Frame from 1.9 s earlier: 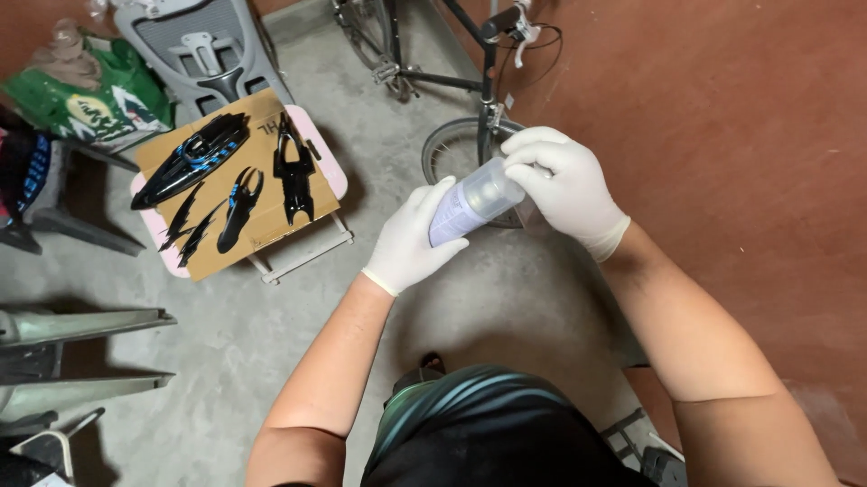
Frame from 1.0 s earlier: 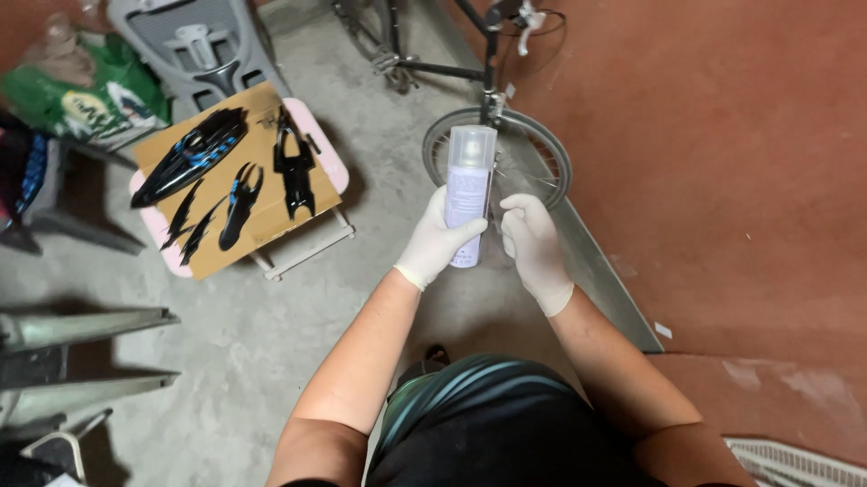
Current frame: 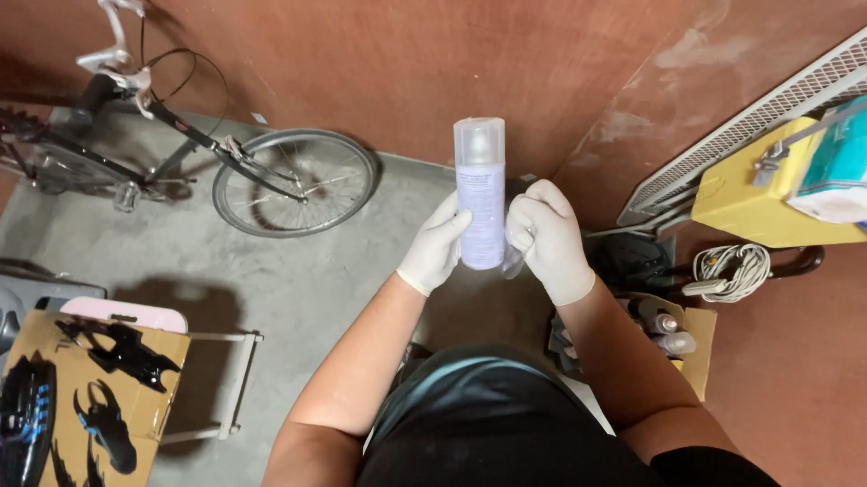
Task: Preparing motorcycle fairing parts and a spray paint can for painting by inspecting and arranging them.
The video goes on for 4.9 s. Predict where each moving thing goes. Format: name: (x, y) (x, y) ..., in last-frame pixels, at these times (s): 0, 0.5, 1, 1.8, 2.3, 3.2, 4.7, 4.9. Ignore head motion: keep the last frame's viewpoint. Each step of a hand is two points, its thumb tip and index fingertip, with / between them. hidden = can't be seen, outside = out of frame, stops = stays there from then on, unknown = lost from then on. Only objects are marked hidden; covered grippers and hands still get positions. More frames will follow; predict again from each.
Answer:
lavender spray paint can: (481, 211) (504, 224) (553, 255) (523, 284) (603, 315) (593, 315) (524, 313) (535, 310)
clear spray can cap: (480, 139) (470, 161) (546, 189) (536, 228) (615, 265) (619, 276) (527, 278) (538, 272)
clear plastic wrapper: (513, 257) (549, 257) (583, 257) (673, 261) (646, 295) (643, 337) hidden hidden
left hand: (471, 208)/(475, 178) (506, 226)/(492, 197) (570, 267)/(550, 225) (533, 302)/(523, 251) (606, 322)/(609, 281) (595, 321)/(602, 288) (525, 324)/(529, 304) (533, 319)/(543, 300)
right hand: (513, 206)/(533, 213) (523, 285)/(543, 232) (595, 232)/(590, 235) (721, 197)/(710, 199) (666, 270)/(664, 259) (670, 335)/(658, 338) (691, 312)/(692, 321) (715, 318)/(702, 328)

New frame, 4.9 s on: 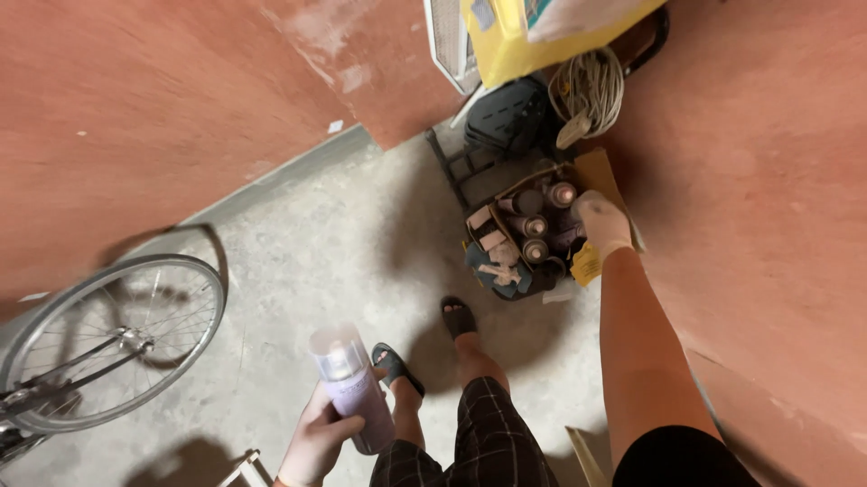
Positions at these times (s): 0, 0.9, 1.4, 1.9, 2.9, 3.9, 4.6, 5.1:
lavender spray paint can: (360, 405) outside (310, 442) (339, 449) outside outside outside outside
clear spray can cap: (337, 350) (229, 446) hidden hidden hidden hidden hidden hidden
left hand: (360, 427)/(368, 374) outside/(217, 454) (347, 468)/(294, 417) (380, 473)/(325, 424) outside outside outside unknown
right hand: (586, 199)/(586, 209) outside/(177, 415) (412, 276)/(443, 242) (529, 246)/(557, 224) outside outside outside outside

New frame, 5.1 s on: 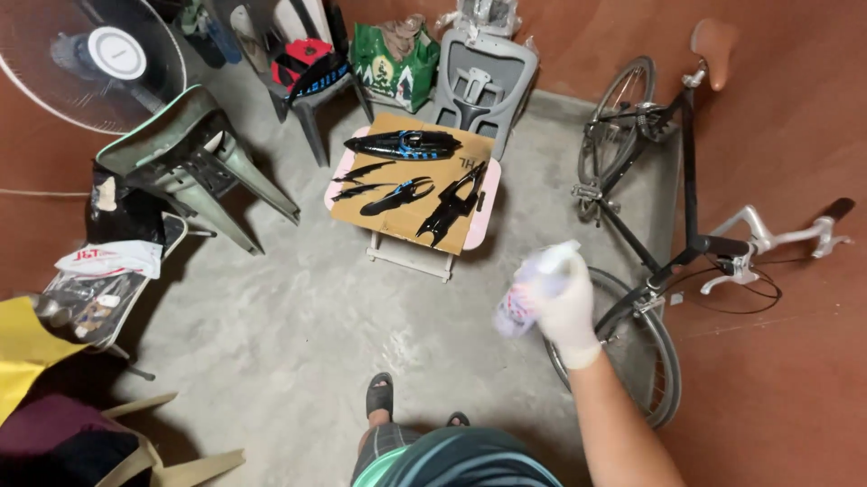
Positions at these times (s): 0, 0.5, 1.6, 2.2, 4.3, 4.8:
lavender spray paint can: (532, 292) (496, 267) (499, 263) (450, 319) (506, 277) (520, 274)
right hand: (529, 282)/(533, 253) (512, 231)/(507, 231) (497, 262)/(496, 251) (502, 248)/(477, 269) (532, 254)/(523, 236) (562, 245)/(527, 255)

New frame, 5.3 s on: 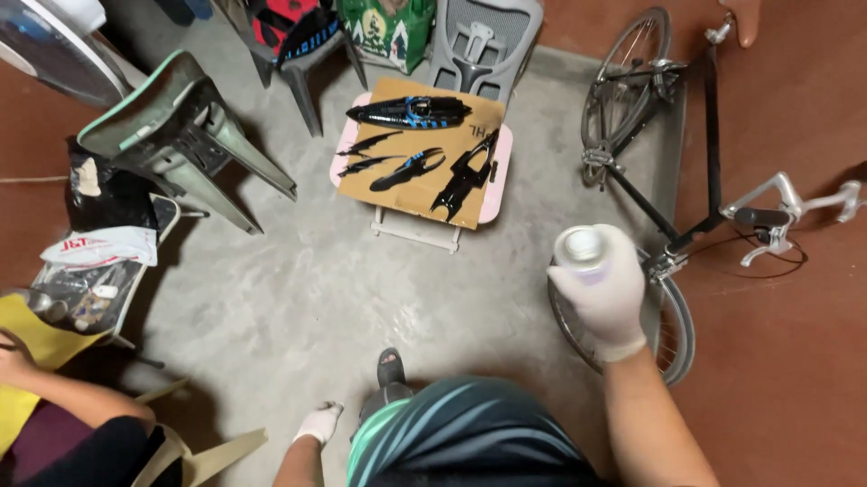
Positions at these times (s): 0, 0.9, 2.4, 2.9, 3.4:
lavender spray paint can: (583, 256) (577, 285) (599, 292) (565, 287) (587, 247)
right hand: (586, 257)/(599, 234) (612, 248)/(594, 249) (611, 259)/(597, 237) (601, 259)/(599, 234) (596, 249)/(595, 233)

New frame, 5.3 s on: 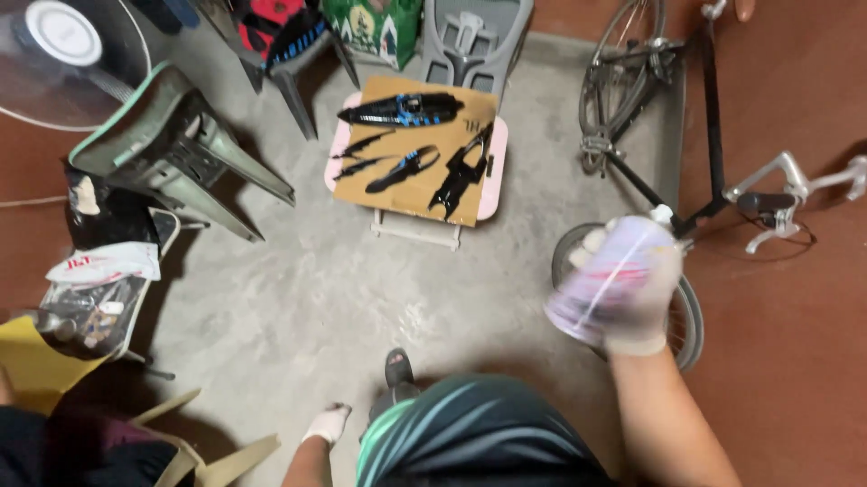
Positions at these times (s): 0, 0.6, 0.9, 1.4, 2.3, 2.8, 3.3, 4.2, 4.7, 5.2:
lavender spray paint can: (608, 279) (579, 250) (600, 282) (588, 286) (580, 284) (566, 297) (546, 302) (569, 348) (592, 319) (679, 256)
left hand: (350, 403)/(345, 406) (351, 398)/(343, 398) (351, 401)/(346, 400) (356, 398)/(350, 399) (351, 402)/(344, 402) (350, 411)/(345, 411) (347, 415)/(341, 415) (363, 442)/(356, 443) (388, 451)/(378, 451) (387, 419)/(376, 412)
right hand: (653, 232)/(616, 230) (587, 250)/(595, 225) (616, 230)/(613, 227) (600, 250)/(588, 226) (586, 252)/(566, 231) (598, 235)/(582, 252) (556, 283)/(560, 249) (575, 334)/(559, 327) (637, 296)/(608, 287) (702, 253)/(680, 247)

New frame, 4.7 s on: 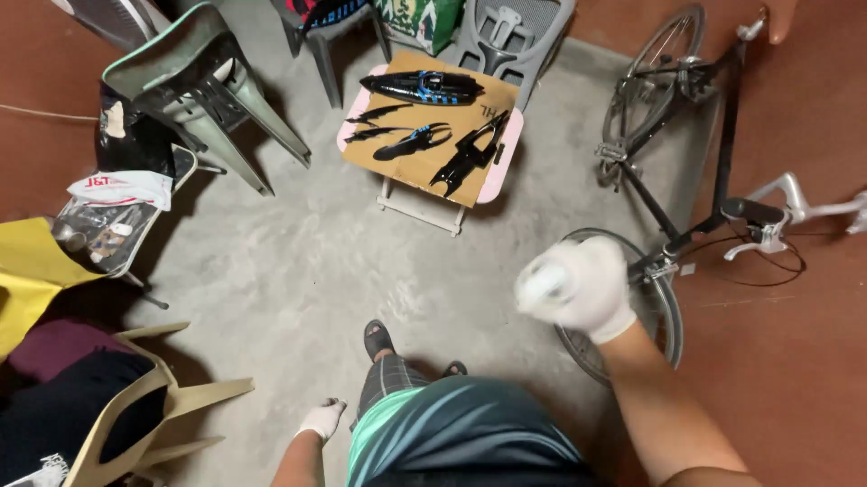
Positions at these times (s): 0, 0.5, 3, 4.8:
lavender spray paint can: (545, 287) (642, 241) (603, 80) (648, 196)
black angular forked fairing: (467, 157) (467, 157) (476, 87) (442, 158)
left hand: (346, 406)/(338, 407) (350, 374)/(341, 368) (471, 125)/(477, 126) (420, 191)/(442, 187)
right hand: (590, 270)/(565, 258) (664, 240)/(644, 232) (598, 67)/(590, 74) (687, 164)/(659, 145)

